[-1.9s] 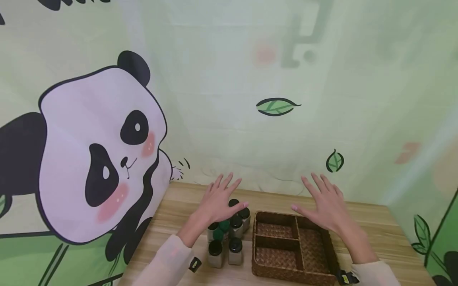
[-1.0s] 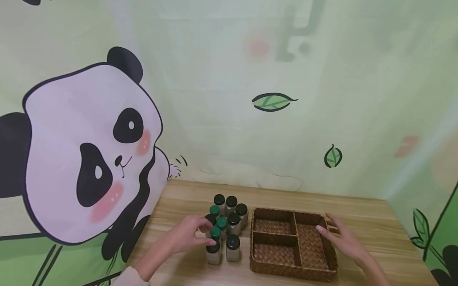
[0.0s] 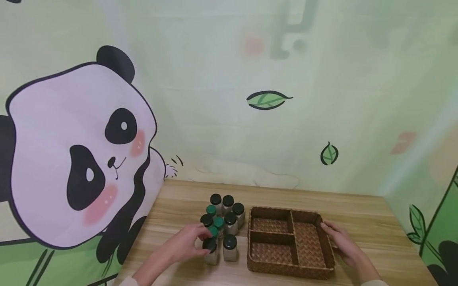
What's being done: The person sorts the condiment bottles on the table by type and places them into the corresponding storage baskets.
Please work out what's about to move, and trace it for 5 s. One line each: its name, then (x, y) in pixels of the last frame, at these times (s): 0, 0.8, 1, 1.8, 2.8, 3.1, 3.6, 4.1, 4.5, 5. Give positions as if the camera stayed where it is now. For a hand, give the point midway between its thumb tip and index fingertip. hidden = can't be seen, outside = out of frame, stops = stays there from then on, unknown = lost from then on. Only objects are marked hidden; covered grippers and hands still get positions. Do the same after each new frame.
black-lidded glass spice jar: (210, 251) (209, 253) (208, 253) (245, 233) (258, 245) (258, 246) stops
left hand: (211, 238) (210, 240) (211, 239) (242, 219) (257, 230) (257, 232) (257, 234) (257, 234) (256, 233) (251, 228)

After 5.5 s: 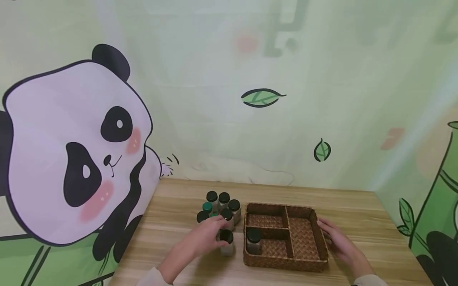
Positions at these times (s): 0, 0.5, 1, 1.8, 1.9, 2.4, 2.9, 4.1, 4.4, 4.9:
black-lidded glass spice jar: (226, 242) (226, 242) (228, 243) (249, 222) (252, 222) (267, 228) (269, 239) (269, 243) stops
left hand: (227, 229) (227, 231) (229, 230) (248, 205) (251, 203) (264, 210) (267, 223) (264, 227) (247, 212) (227, 205)

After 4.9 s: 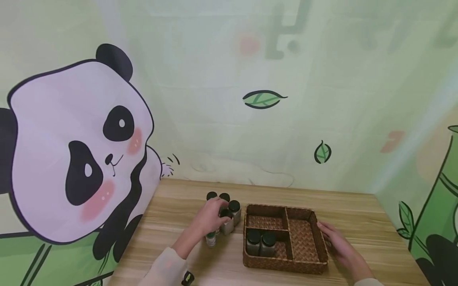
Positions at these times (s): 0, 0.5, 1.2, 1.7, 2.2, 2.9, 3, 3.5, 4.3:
black-lidded glass spice jar: (226, 221) (227, 221) (232, 217) (246, 212) (274, 210) (295, 213) (296, 213) (295, 221) (296, 224)
left hand: (227, 206) (227, 209) (231, 201) (246, 196) (272, 196) (292, 199) (293, 199) (291, 207) (292, 211)

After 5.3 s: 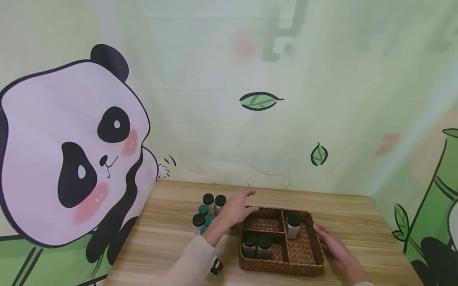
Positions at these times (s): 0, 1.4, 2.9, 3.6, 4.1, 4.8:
black-lidded glass spice jar: hidden (231, 217) (245, 211) (273, 221) (281, 234) (278, 245)
left hand: (253, 195) (231, 205) (244, 195) (271, 206) (280, 219) (277, 233)

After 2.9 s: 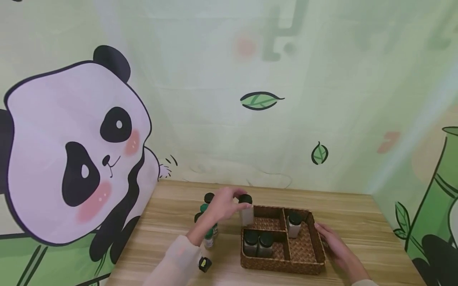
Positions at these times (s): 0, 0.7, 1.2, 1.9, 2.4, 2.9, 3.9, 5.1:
black-lidded glass spice jar: (246, 210) (274, 220) (282, 233) (280, 244) stops
left hand: (245, 194) (272, 205) (281, 218) (279, 232) (278, 233) (277, 233) (275, 225) (212, 213)

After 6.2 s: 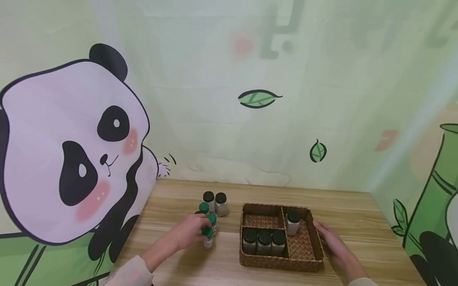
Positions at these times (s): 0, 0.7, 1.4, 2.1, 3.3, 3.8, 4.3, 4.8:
small green-capped spice bottle: (208, 237) (223, 226) (246, 208) (254, 210) (249, 215) stops
left hand: (208, 227) (223, 214) (245, 195) (252, 198) (247, 204) (241, 202) (220, 204) (215, 212)

